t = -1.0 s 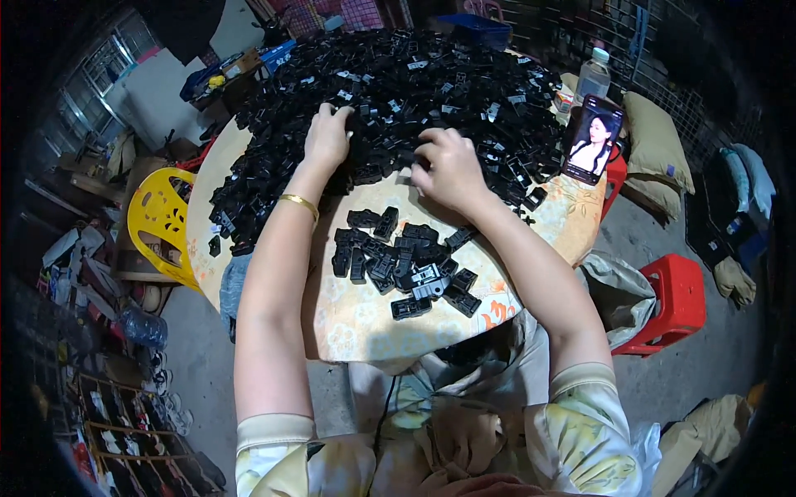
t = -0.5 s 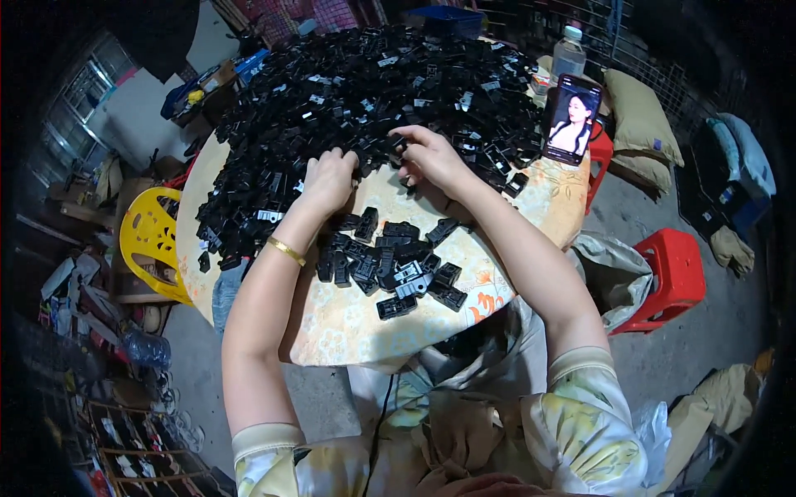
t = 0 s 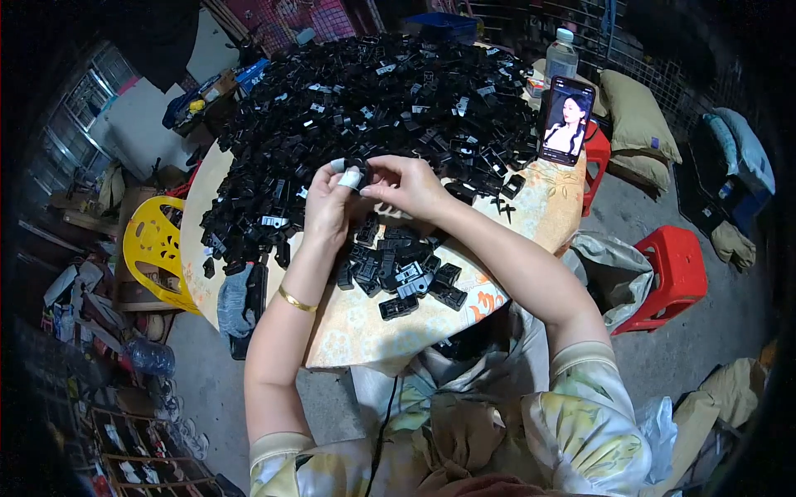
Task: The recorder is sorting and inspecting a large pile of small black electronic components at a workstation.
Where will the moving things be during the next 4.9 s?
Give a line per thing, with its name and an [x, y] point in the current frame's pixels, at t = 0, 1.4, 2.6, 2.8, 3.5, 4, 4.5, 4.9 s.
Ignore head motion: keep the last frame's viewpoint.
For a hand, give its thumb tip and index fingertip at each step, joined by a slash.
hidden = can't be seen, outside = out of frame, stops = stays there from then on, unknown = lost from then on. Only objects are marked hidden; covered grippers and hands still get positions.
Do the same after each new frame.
small black plastic component: [357, 171] [358, 170] [378, 210] [411, 245] hidden hidden hidden hidden
small black plastic component: hidden hidden hidden hidden hidden [348, 131] [382, 174] [355, 181]
left hand: [355, 173]/[346, 161] [358, 185]/[352, 167] [378, 217]/[374, 190] [398, 252]/[404, 234] [342, 129]/[344, 125] [344, 129]/[348, 118] [373, 178]/[381, 168] [350, 178]/[358, 167]
right hand: [367, 192]/[370, 164] [373, 184]/[369, 160] [410, 137]/[410, 124] [400, 178]/[399, 166] [407, 161]/[401, 136] [397, 169]/[391, 135] [392, 166]/[383, 151] [378, 172]/[376, 146]

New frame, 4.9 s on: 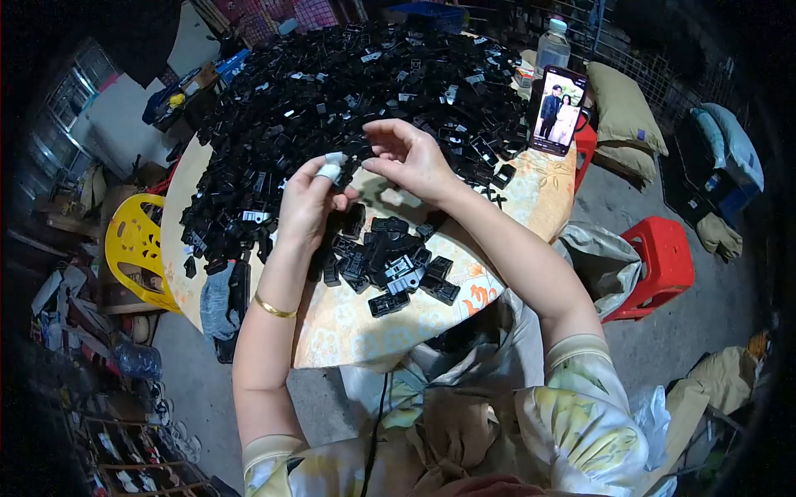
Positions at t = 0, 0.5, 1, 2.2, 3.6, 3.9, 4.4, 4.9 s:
small black plastic component: hidden hidden hidden [321, 144] [370, 133] [349, 158] [346, 171] [339, 175]
left hand: [337, 169]/[345, 157] [348, 179]/[350, 161] [353, 169]/[347, 147] [318, 144]/[322, 135] [355, 142]/[349, 124] [351, 169]/[348, 145] [346, 185]/[344, 170] [345, 175]/[339, 155]
right hand: [366, 163]/[364, 135] [365, 173]/[358, 142] [366, 171]/[361, 136] [395, 179]/[375, 163] [383, 143]/[377, 116] [378, 145]/[377, 120] [362, 178]/[351, 152] [356, 184]/[347, 161]

